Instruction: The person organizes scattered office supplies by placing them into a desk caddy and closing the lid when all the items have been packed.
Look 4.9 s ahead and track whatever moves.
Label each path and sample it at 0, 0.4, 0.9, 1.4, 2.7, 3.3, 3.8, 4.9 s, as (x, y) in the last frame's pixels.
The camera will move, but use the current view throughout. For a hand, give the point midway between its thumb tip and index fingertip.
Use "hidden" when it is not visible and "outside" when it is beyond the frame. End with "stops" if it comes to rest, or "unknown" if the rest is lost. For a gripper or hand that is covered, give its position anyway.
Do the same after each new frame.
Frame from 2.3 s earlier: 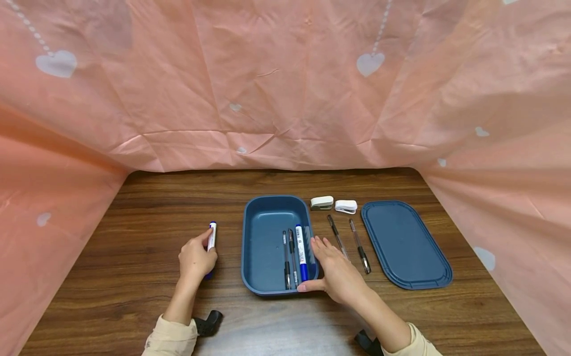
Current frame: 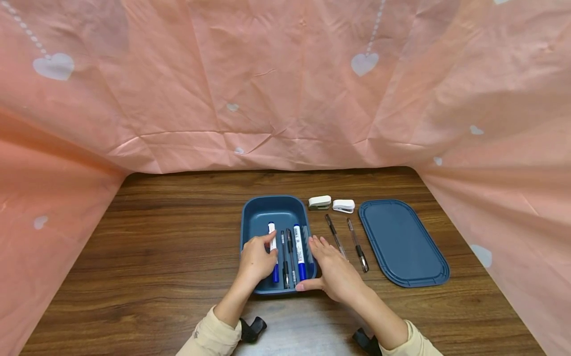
left hand: (282, 240) (285, 247) (286, 250) (285, 250) (281, 233) (258, 218) (248, 231) (254, 263)

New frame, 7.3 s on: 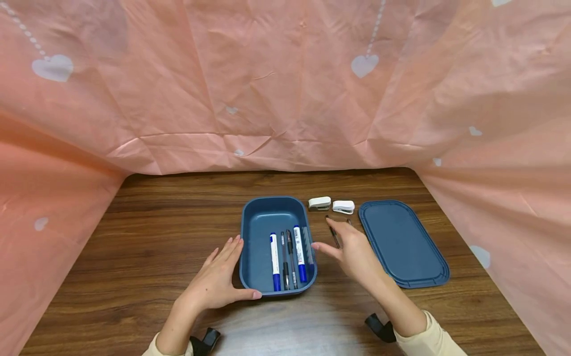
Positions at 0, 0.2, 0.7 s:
right hand: (325, 233) (340, 214) unknown

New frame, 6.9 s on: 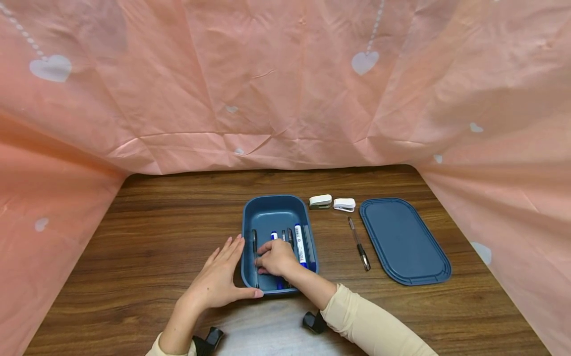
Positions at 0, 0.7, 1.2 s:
right hand: (259, 259) (284, 226) (322, 205)

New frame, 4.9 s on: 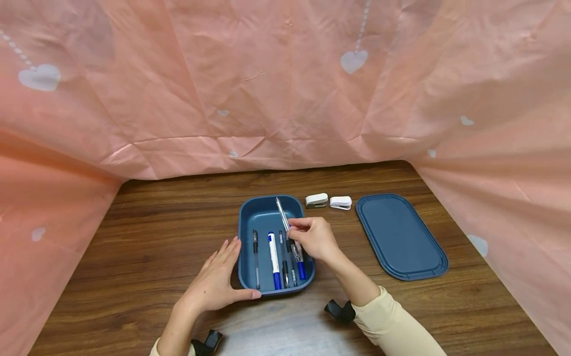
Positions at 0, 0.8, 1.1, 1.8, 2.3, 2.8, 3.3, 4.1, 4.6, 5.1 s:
clear pen with black grip: (287, 228) (266, 254) stops
right hand: (293, 228) (270, 250) (268, 248) (262, 246) (262, 245) (262, 245) (265, 246) (264, 245) (267, 242) (278, 214)

